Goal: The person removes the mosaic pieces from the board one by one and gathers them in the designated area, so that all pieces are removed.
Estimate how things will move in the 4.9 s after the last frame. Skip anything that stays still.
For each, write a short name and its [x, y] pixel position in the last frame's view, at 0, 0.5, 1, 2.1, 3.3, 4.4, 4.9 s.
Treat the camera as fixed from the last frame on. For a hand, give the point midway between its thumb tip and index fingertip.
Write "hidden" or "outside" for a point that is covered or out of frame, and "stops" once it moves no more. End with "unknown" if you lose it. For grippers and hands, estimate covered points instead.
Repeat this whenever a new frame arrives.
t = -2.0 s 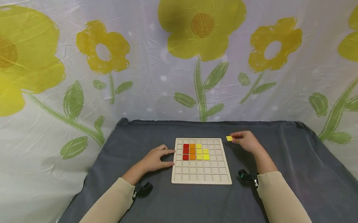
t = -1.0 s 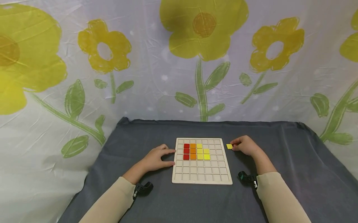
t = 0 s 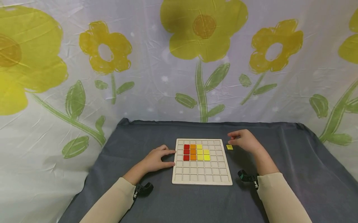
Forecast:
yellow square mosaic tile: [200, 147] [200, 147] [200, 147] [200, 147] [199, 146] [206, 141] [214, 134]
right hand: [223, 137] [219, 133] [207, 136] [196, 146] [194, 145] [204, 140] [212, 135]

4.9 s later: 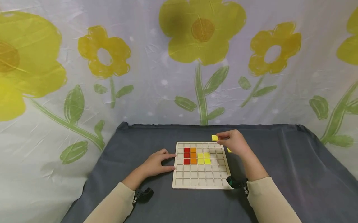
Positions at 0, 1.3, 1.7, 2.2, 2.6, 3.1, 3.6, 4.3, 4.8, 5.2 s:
yellow square mosaic tile: [215, 138] [242, 138] [243, 144] [240, 149] stops
right hand: [212, 138] [238, 138] [240, 144] [238, 149] [237, 149] [238, 146] [233, 138] [213, 137] [202, 138] [194, 142]

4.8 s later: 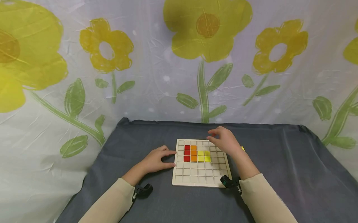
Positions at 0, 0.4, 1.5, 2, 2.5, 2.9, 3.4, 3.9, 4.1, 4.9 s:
orange square mosaic tile: [194, 147] [194, 147] [194, 147] [193, 147] [193, 147] [196, 141] [209, 132] [222, 126] [227, 125] [243, 128]
right hand: [203, 136] [195, 140] [191, 147] [190, 146] [190, 146] [194, 141] [207, 133] [220, 126] [224, 125] [240, 127]

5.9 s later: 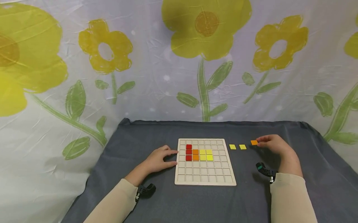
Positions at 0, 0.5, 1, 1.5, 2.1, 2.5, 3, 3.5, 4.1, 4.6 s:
right hand: [251, 142] [252, 145] [252, 144] [248, 134] [236, 123] [226, 120] [215, 122] [202, 128] [192, 139] [186, 145]

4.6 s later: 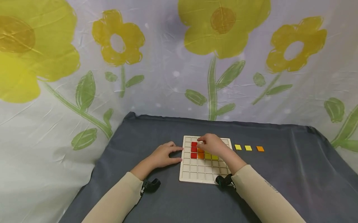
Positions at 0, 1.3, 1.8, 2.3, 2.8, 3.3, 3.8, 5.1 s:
red square mosaic tile: [194, 144] [194, 144] [199, 145] [207, 137] [220, 131] [232, 129] [250, 129] [269, 144]
right hand: [192, 143] [192, 143] [196, 145] [204, 138] [218, 131] [230, 129] [246, 129] [267, 144]

